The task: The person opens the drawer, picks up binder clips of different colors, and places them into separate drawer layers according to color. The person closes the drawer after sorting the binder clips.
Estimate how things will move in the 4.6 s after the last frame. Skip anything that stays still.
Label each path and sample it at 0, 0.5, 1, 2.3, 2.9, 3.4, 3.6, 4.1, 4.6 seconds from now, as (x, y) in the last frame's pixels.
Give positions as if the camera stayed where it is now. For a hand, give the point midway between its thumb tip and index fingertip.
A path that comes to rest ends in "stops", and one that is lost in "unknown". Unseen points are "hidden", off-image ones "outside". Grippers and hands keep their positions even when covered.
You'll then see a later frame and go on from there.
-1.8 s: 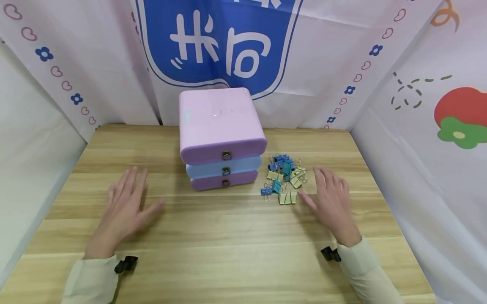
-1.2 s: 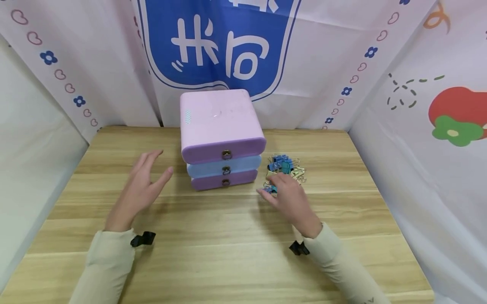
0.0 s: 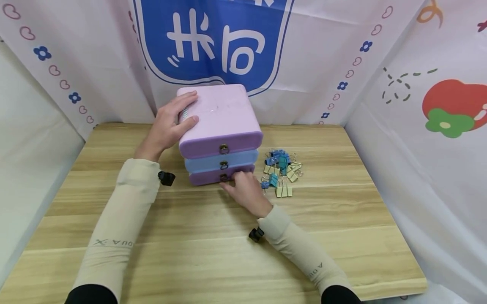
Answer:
purple bottom drawer: (221, 177) (221, 177) (222, 176) (226, 186) (229, 190) stops
right hand: (219, 186) (217, 184) (217, 183) (224, 204) (229, 216) (242, 217) (256, 206) (274, 180) (274, 182)

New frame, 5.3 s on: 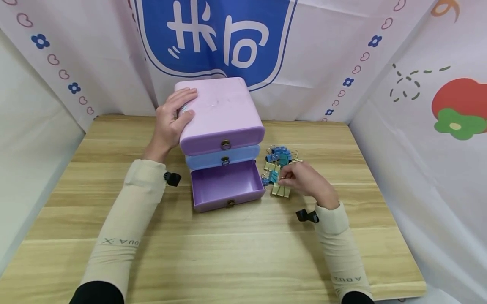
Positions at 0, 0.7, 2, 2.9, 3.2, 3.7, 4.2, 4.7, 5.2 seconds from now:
yellow binder clip: (281, 191) (263, 172) (238, 192) stops
right hand: (273, 184) (260, 169) (242, 179) (265, 157) (264, 157) (266, 160) (264, 161) (263, 163) (265, 159)

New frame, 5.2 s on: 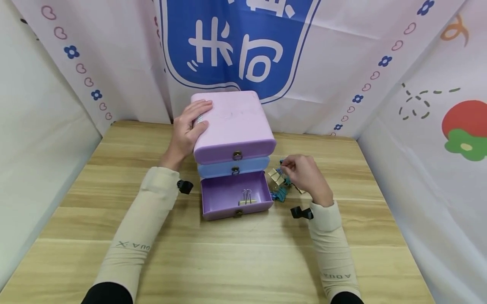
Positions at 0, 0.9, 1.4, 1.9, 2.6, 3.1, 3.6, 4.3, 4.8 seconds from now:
yellow binder clip: (275, 177) (263, 174) (242, 185) (228, 201) stops
right hand: (275, 169) (264, 171) (240, 182) (223, 196) (237, 183) (269, 171) (299, 170) (298, 176) (297, 174)

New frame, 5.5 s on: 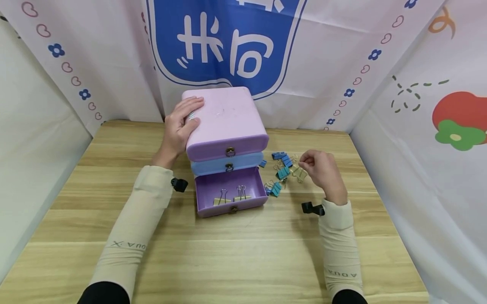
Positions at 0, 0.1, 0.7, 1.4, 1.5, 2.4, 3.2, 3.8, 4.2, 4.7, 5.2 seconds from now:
yellow binder clip: (295, 171) (295, 170) (275, 176) (248, 187) (242, 183) stops
yellow binder clip: (302, 175) (302, 175) (302, 175) (302, 175) (302, 175) (302, 175) (298, 173) (300, 175) (297, 174) (286, 175) (272, 180)
right hand: (293, 164) (292, 164) (268, 170) (243, 178) (246, 176) (292, 171) (292, 174) (295, 172) (292, 169) (281, 171) (267, 175)

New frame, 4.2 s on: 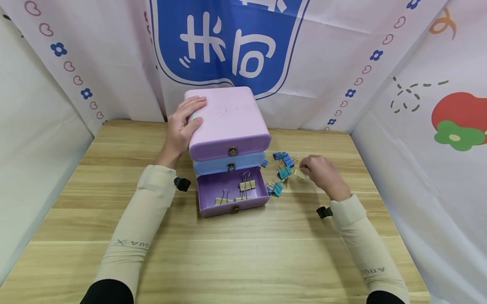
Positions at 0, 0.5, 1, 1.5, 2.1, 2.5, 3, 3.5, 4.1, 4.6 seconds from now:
purple bottom drawer: (233, 193) (233, 193) (233, 193) (233, 193) (233, 193) (233, 193) (233, 193) (232, 192) (231, 186) (230, 183)
yellow binder clip: (300, 174) (289, 174) (275, 179) (260, 184) (255, 191) (252, 186) (252, 186) (252, 186) (252, 186) hidden
right hand: (294, 169) (283, 171) (269, 175) (253, 180) (248, 184) (250, 190) (243, 211) (235, 213) (232, 194) (230, 187)

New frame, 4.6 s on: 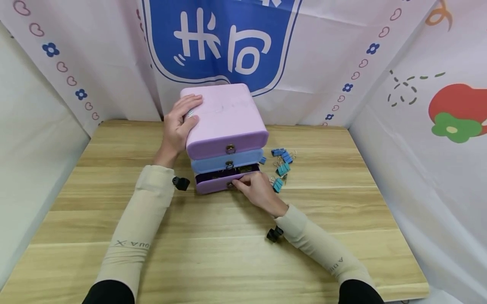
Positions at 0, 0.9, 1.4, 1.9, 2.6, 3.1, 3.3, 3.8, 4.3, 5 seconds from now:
right hand: (228, 185) (227, 177) (225, 173) (224, 169) (222, 171) (224, 175) (225, 176) (228, 169) (229, 168) (223, 173)

